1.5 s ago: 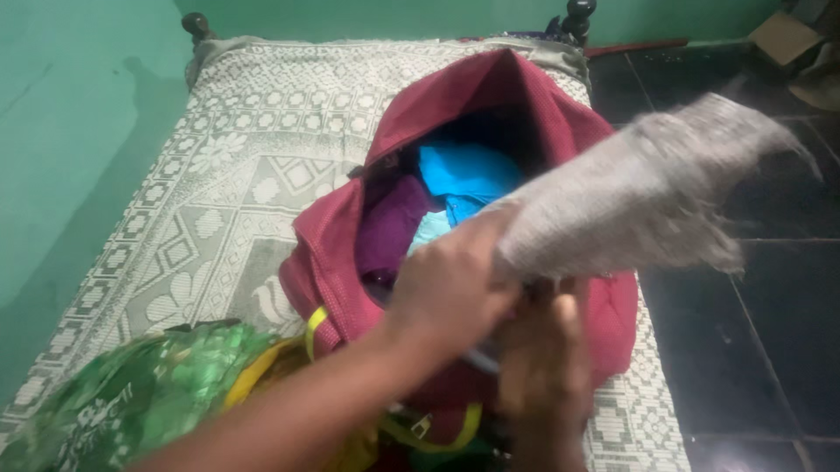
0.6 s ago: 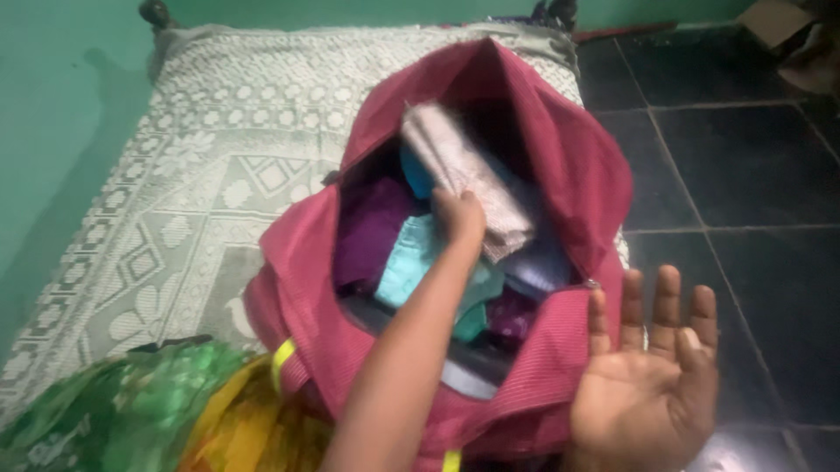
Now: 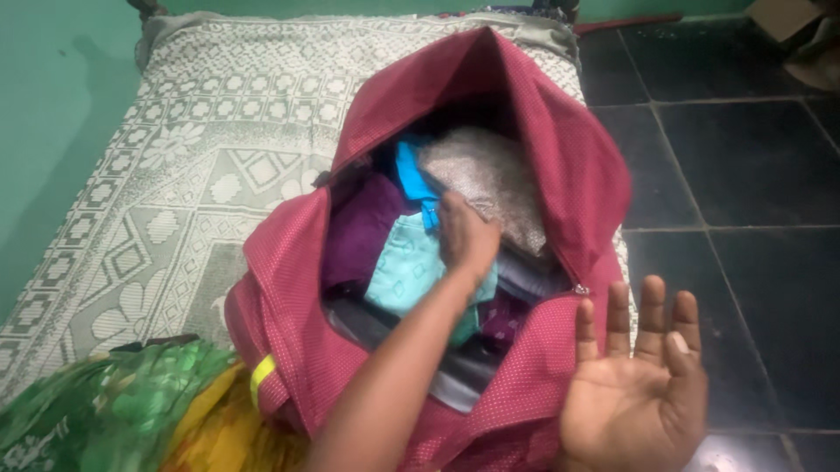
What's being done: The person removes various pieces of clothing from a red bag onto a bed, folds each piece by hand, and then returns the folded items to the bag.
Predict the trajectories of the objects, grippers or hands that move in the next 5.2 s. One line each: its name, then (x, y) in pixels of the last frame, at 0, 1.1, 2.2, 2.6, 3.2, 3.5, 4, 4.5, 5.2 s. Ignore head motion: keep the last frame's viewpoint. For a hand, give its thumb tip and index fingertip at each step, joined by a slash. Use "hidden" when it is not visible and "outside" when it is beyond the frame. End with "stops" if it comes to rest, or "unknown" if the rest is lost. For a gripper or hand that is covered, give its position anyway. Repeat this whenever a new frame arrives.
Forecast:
green floral cloth: (105, 406) (105, 406) (105, 406) outside (74, 467) outside outside outside outside
yellow floral cloth: (230, 433) (230, 433) (230, 433) (230, 433) (262, 454) (224, 402) (246, 399) (242, 400) outside
left hand: (503, 218)/(472, 197) (336, 333)/(359, 283) outside outside outside outside outside outside outside
right hand: (681, 345)/(687, 300) (411, 412)/(416, 354) (261, 460)/(256, 410) outside outside/(253, 438) outside/(273, 467) outside/(351, 431) outside outside

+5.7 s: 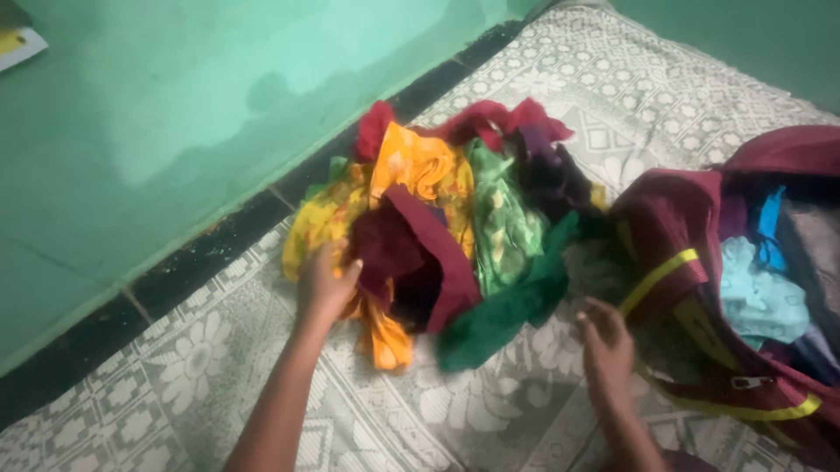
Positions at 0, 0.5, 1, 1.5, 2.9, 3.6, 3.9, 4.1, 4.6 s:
maroon blouse: (413, 260) (421, 265) (424, 258) (391, 248) (465, 251) (430, 311) (444, 293) (459, 285) (445, 293)
left hand: (359, 264)/(340, 246) (377, 284)/(360, 254) (378, 204)/(365, 236) (284, 200)/(260, 190) (288, 220)/(272, 181) (319, 275)/(324, 254) (309, 272)/(317, 250) (304, 280)/(315, 257) (280, 290)/(283, 270)
right hand: (584, 317)/(589, 301) (564, 335)/(567, 323) (558, 325)/(558, 313) (550, 316)/(551, 304) (737, 221)/(731, 200) (469, 414)/(471, 395) (644, 329)/(617, 297) (604, 340)/(591, 326) (572, 333)/(572, 323)

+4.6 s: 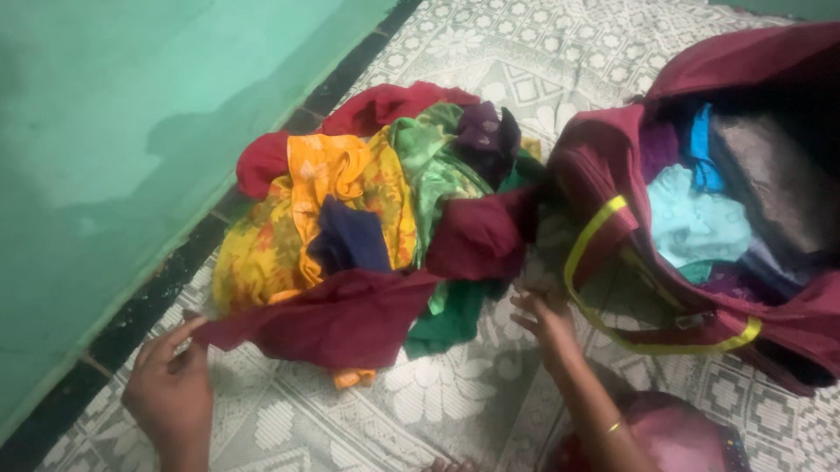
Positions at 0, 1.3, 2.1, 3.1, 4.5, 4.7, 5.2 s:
maroon blouse: (387, 295) (380, 293) (332, 247) (576, 229) (555, 225) (550, 224) (572, 199)
left hand: (202, 338)/(198, 317) (198, 335)/(193, 316) (53, 77)/(97, 61) outside (585, 34)/(575, 8) (570, 70)/(562, 48) (484, 135)/(450, 133)
right hand: (531, 299)/(530, 287) (530, 261)/(536, 256) (654, 67)/(616, 49) (735, 12)/outside (617, 51)/(622, 25) (619, 62)/(628, 43) (684, 35)/(712, 17)

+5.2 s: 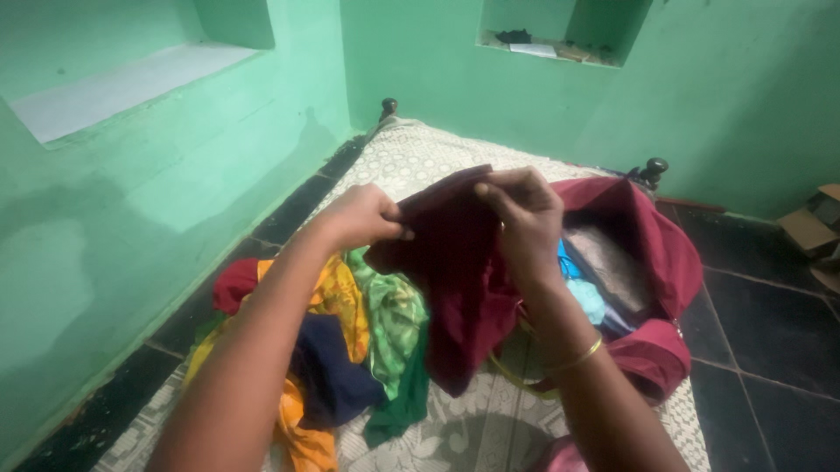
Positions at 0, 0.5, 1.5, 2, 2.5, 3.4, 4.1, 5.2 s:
maroon blouse: (457, 269) (460, 249) (419, 244) (434, 242) (481, 181) (489, 216) (397, 255) (372, 321)
left hand: (405, 238)/(384, 239) (385, 206)/(382, 200) (406, 139)/(409, 128) (448, 173)/(420, 101) (453, 245)/(435, 210) (381, 319)/(373, 295) (330, 347)/(341, 334) (353, 381)/(320, 356)
right hand: (484, 189)/(491, 182) (508, 194)/(518, 191) (494, 218)/(502, 205) (457, 155)/(460, 144) (500, 83)/(501, 70) (550, 71)/(555, 59) (419, 185)/(414, 174) (391, 258)/(401, 270)

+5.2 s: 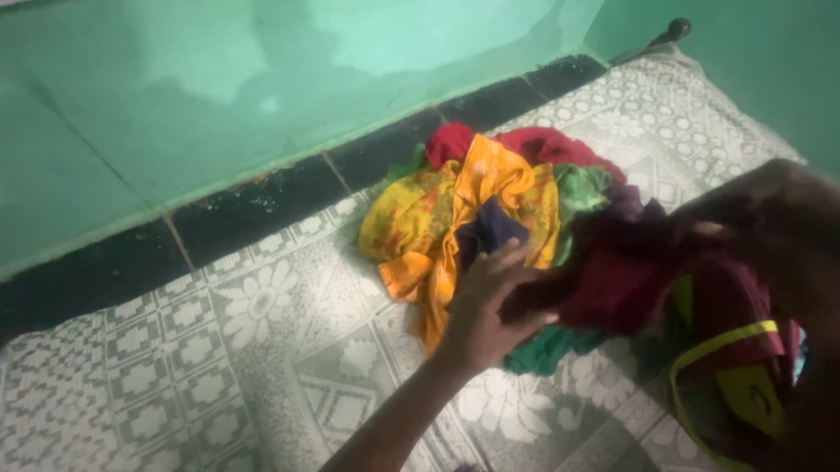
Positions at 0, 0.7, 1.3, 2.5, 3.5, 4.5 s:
maroon blouse: (617, 273) (646, 307) (533, 295) (555, 287) (617, 331) (635, 430)
left hand: (553, 317)/(535, 271) (522, 338)/(518, 315) (472, 312)/(453, 320) (489, 337)/(479, 328) (597, 354)/(619, 343) (621, 359)/(625, 344)
right hand: (695, 218)/(684, 238) (744, 212)/(728, 209) (691, 280)/(676, 272) (517, 366)/(519, 352) (637, 360)/(650, 328) (665, 362)/(649, 346)

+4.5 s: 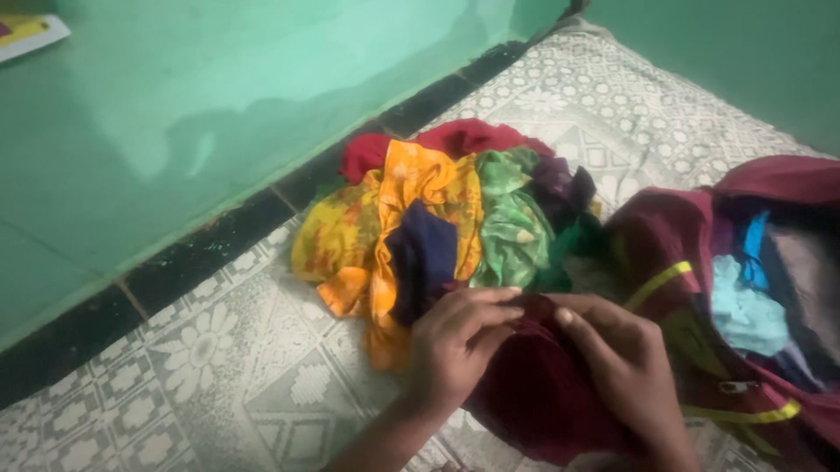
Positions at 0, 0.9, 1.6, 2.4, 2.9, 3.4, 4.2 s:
maroon blouse: (541, 387) (511, 419) (539, 413) (532, 370) (521, 348) (508, 360) (503, 361)
left hand: (515, 324)/(510, 310) (493, 359)/(488, 356) (498, 379)/(528, 358) (505, 339)/(515, 327) (480, 341)/(498, 335) (478, 343)/(477, 325) (466, 332)/(470, 321)
right hand: (564, 317)/(551, 306) (533, 357)/(517, 341) (547, 371)/(542, 347) (557, 356)/(561, 339) (550, 339)/(554, 324) (537, 342)/(550, 334) (534, 345)/(551, 340)

